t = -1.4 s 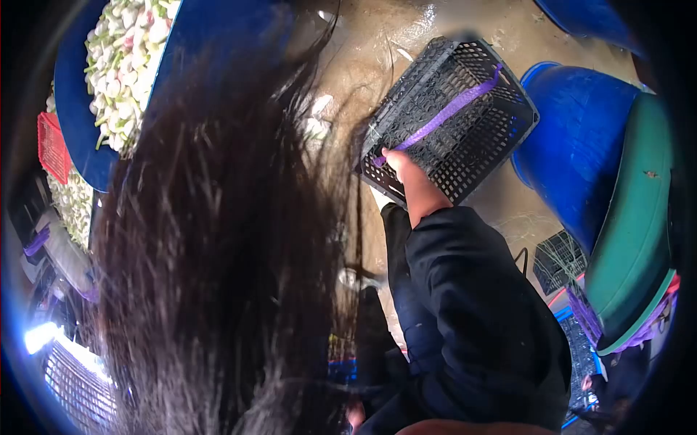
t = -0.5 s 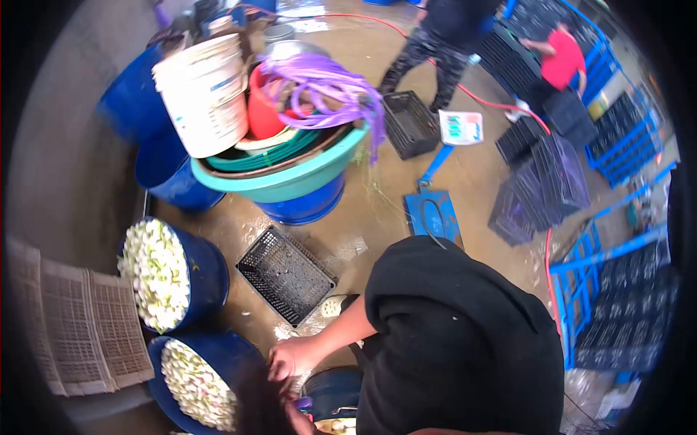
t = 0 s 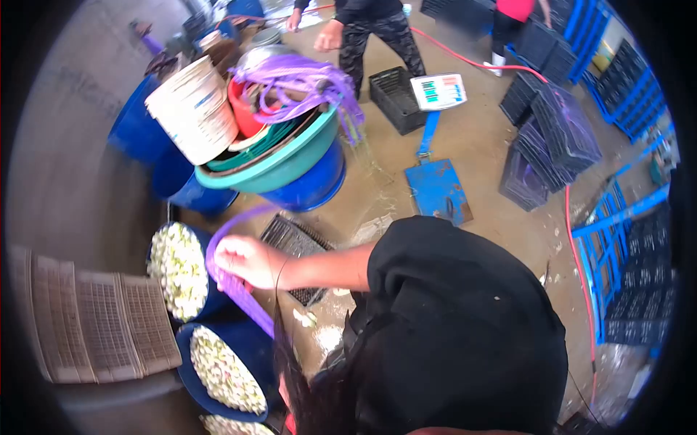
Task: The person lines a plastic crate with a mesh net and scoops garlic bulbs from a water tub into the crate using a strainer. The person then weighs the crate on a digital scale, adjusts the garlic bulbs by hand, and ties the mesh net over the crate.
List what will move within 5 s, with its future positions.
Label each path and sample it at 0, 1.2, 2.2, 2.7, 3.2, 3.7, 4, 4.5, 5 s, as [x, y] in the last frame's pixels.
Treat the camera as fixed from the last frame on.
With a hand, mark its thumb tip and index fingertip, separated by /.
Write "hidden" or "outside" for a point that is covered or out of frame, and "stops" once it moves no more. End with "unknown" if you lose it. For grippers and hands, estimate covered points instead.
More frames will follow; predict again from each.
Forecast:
black plastic crate: [300, 250] [300, 250] [300, 250] [300, 250] [300, 250] [300, 250] [295, 261] [295, 261] [303, 264]
purple mesh net: [227, 277] [278, 358] [286, 330] [284, 303] [302, 275] [280, 245] [307, 259] [304, 264] [313, 272]
left hand: [296, 371]/[287, 361] [251, 382]/[246, 380] [238, 415]/[206, 418] [189, 387]/[187, 382] [219, 306]/[218, 307] [237, 260]/[237, 261] [256, 291]/[257, 296] [274, 304]/[279, 302] [288, 311]/[289, 306]
right hand: [217, 256]/[219, 262] [251, 385]/[255, 388] [283, 241]/[270, 244] [307, 197]/[309, 192] [320, 189]/[321, 189] [276, 208]/[280, 210] [316, 218]/[318, 219] [314, 237]/[316, 236] [312, 251]/[314, 254]

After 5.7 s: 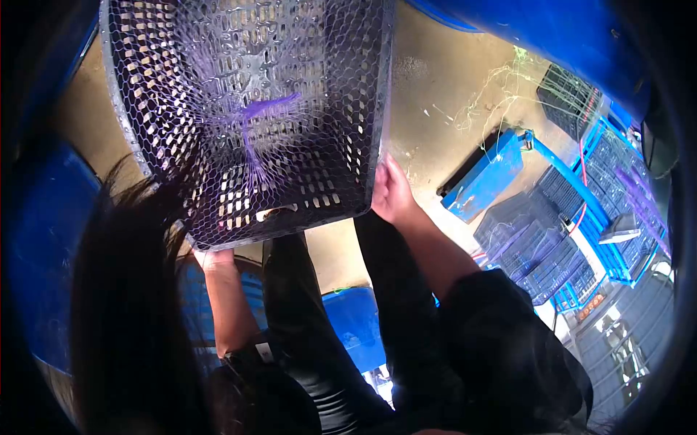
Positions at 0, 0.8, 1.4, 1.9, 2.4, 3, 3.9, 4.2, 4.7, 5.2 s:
black plastic crate: [256, 103] [276, 79] [299, 242] stops
purple mesh net: [256, 114] [280, 123] [310, 255] stops
left hand: [189, 209]/[200, 191] [266, 259]/[244, 251] [344, 383]/[338, 394] [334, 432]/[333, 430] outside [86, 361]/[105, 357] [62, 378]/[74, 377] unknown
right hand: [390, 149]/[385, 173] [362, 107]/[368, 70] [306, 346]/[287, 324] outside unknown

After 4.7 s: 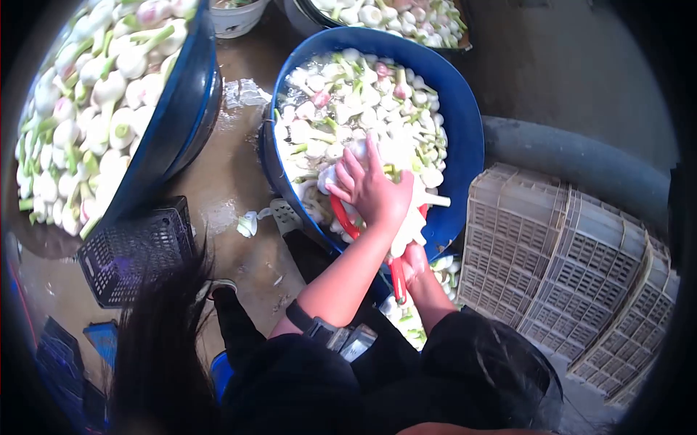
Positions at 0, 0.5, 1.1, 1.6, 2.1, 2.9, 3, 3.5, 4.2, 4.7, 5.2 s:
red plastic strainer with handle: [376, 212] [394, 218] [415, 205] [186, 267] [148, 254] [245, 235] [251, 231] [178, 295] [49, 145] [60, 135] [72, 142]
scoopful of garlic bulbs: [381, 196] [401, 202] [425, 202] [171, 294] [98, 260] stops
left hand: [400, 171]/[366, 135] [408, 189]/[391, 157] [430, 221]/[434, 195] [136, 354]/[123, 328] [152, 319]/[158, 319] [240, 248]/[234, 244] [243, 254]/[239, 248] [133, 317]/[114, 308] unknown
right hand: [404, 221]/[390, 221] [412, 233]/[401, 231] [423, 239]/[413, 230] [209, 311]/[207, 286] [167, 284]/[159, 265] [255, 253]/[258, 254] [262, 249]/[265, 251] [194, 317]/[183, 292] [31, 183]/[51, 159] [36, 169]/[67, 137] [56, 156]/[73, 149]

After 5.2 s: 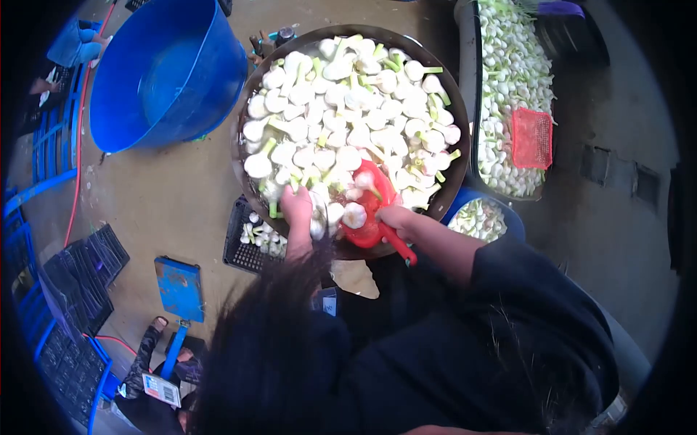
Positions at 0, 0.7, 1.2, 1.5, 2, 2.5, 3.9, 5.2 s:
red plastic strainer with handle: [370, 204] [366, 197] [343, 172] [360, 178] [369, 219] [365, 223] [253, 296] hidden
scoopful of garlic bulbs: hidden hidden [342, 185] [366, 175] [385, 163] [373, 176] [278, 228] [278, 228]
left hand: [301, 182]/[296, 184] [304, 184]/[285, 176] [295, 176]/[291, 173] [310, 182]/[305, 175] [312, 211]/[295, 201] [313, 220]/[299, 211] [255, 301]/[254, 296] outside
right hand: [375, 216]/[376, 213] [352, 190]/[351, 188] [362, 184]/[356, 165] [388, 199]/[381, 185] [389, 239]/[383, 231] [393, 248]/[386, 235] [273, 307]/[268, 285] outside

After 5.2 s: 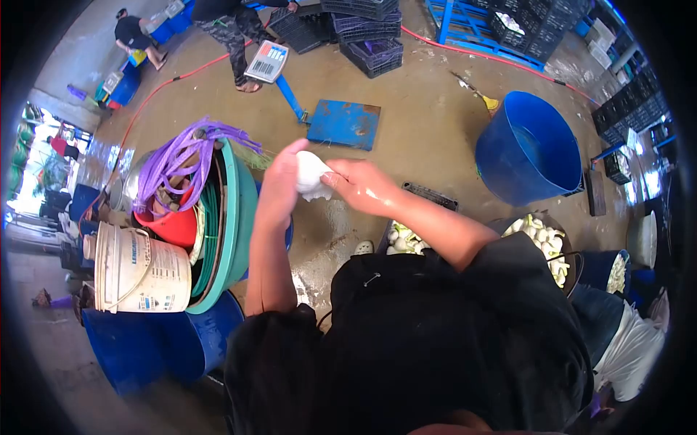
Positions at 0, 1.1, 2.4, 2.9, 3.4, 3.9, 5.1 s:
red plastic strainer with handle: hidden hidden [523, 276] [548, 293] [541, 284] [547, 300] [503, 293]
crumpled white tissue: [314, 177] [300, 153] [299, 229] stops
left hand: [284, 149]/[294, 141] [247, 176]/[261, 160] [432, 229]/[427, 227] [436, 225]/[434, 219] [429, 215]/[428, 218] [397, 235]/[394, 237] [514, 245]/[501, 227]
right hand: [328, 171]/[334, 174] [313, 129]/[304, 136] [502, 291]/[517, 302] [514, 307]/[523, 311] [515, 299]/[525, 302] [528, 310]/[520, 315] [488, 295]/[484, 297]

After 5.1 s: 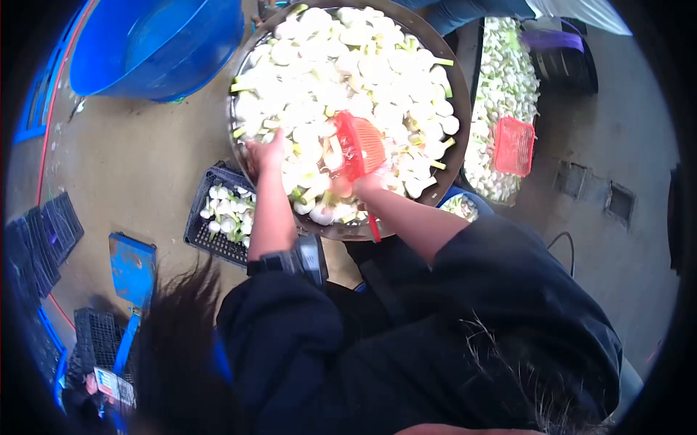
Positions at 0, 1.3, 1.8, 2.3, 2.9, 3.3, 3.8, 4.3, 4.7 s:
red plastic strainer with handle: [357, 149] [366, 143] [359, 151] [391, 168] [240, 254] [380, 170] [387, 157] [411, 135] [393, 195]
scoopful of garlic bulbs: hidden [334, 168] [322, 164] [364, 169] [242, 213] stops
left hand: [281, 128]/[246, 140] [306, 153]/[290, 146] [313, 138]/[295, 130] [375, 205]/[322, 185] [213, 248]/[206, 248] [227, 248]/[228, 246] [245, 234]/[245, 230] [247, 292]/[243, 286] [225, 269]/[221, 262]
right hand: [351, 182]/[353, 186] [380, 165]/[378, 169] [380, 169]/[371, 160] [421, 210]/[415, 192] [271, 276]/[274, 247] [370, 230]/[369, 228] [391, 199]/[397, 193] [415, 190]/[420, 185] [407, 213]/[411, 207]

